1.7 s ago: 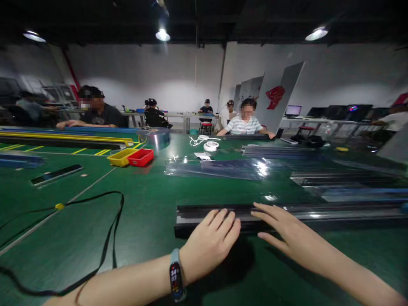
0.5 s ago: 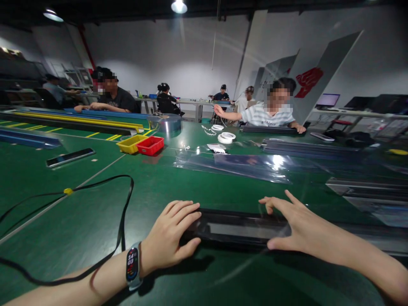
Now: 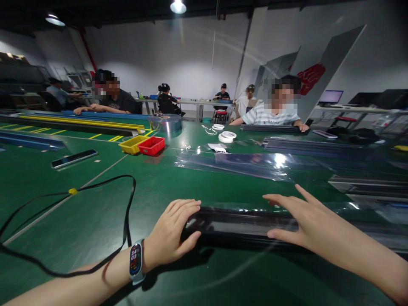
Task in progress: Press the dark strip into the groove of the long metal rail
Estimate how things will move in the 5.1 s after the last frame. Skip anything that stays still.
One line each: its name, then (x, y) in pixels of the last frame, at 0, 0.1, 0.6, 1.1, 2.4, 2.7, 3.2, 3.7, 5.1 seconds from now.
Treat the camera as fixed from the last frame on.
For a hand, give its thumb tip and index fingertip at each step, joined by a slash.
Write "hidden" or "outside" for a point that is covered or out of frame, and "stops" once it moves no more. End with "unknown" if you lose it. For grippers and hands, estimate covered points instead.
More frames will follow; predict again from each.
long black metal rail with glossy strip: (290, 232) (289, 231) (292, 226) (301, 228) (337, 239) (335, 239) (330, 238) (324, 234) (321, 233)
left hand: (196, 233)/(203, 209) (197, 233)/(203, 211) (197, 223)/(198, 201) (203, 227)/(201, 201) (200, 220)/(200, 198) (200, 221)/(204, 204) (199, 217)/(205, 208) (200, 219)/(203, 205) (202, 225)/(201, 212)
right hand: (274, 233)/(263, 196) (274, 235)/(264, 200) (257, 239)/(253, 203) (254, 236)/(255, 204) (254, 230)/(249, 194) (260, 230)/(250, 197) (265, 224)/(258, 190) (261, 225)/(256, 199) (258, 225)/(259, 202)

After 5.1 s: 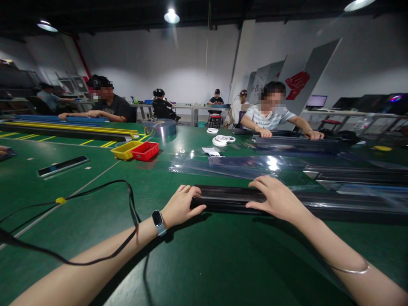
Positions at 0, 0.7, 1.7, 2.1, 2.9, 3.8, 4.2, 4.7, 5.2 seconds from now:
right hand: (250, 204)/(250, 188) (256, 206)/(270, 206) (253, 210)/(263, 205) (251, 211)/(261, 204) (220, 216)/(223, 200) (221, 208)/(221, 201) (221, 208)/(220, 196) (221, 209)/(220, 199) (221, 208)/(224, 202)

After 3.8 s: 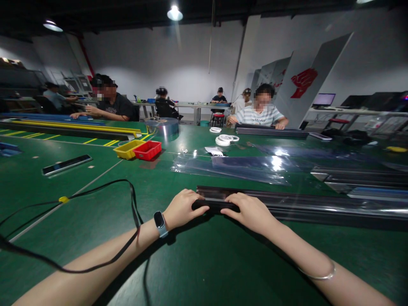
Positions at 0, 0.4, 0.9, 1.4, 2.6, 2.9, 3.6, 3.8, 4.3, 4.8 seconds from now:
left hand: (208, 209)/(206, 202) (208, 209)/(207, 200) (207, 208)/(206, 200) (207, 209)/(206, 200) (190, 190)/(190, 182) (191, 189)/(193, 185) (192, 189)/(195, 187) (192, 188)/(196, 188) (205, 200)/(204, 198) (217, 206)/(210, 204)
right hand: (225, 211)/(225, 203) (225, 211)/(224, 198) (225, 211)/(223, 200) (225, 211)/(228, 204) (225, 211)/(227, 202) (225, 211)/(228, 204) (215, 213)/(219, 206) (216, 213)/(221, 207) stops

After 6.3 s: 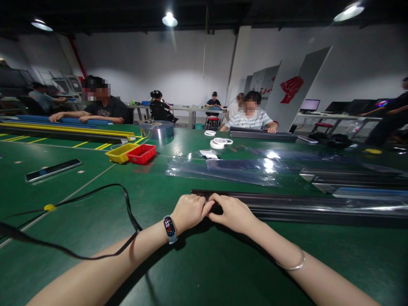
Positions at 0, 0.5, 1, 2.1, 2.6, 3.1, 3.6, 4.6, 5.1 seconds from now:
long black metal rail with glossy strip: (293, 210) (293, 210) (290, 210) (288, 209) stops
left hand: (212, 204)/(203, 207) (204, 203)/(199, 209) (211, 209)/(204, 209) (214, 210)/(206, 207) (213, 210)/(205, 208) (213, 210)/(205, 208) stops

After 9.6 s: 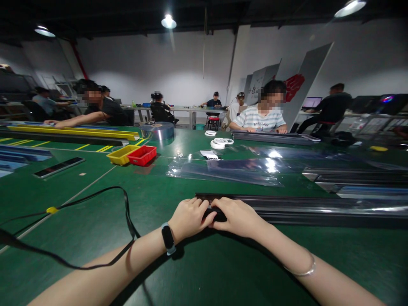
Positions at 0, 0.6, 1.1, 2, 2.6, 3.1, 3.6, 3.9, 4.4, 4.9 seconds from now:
right hand: (214, 223)/(214, 210) (214, 219)/(216, 212) (215, 217)/(214, 212) (216, 217)/(212, 203) (217, 216)/(210, 197) (216, 217)/(211, 205) (213, 217)/(214, 209) stops

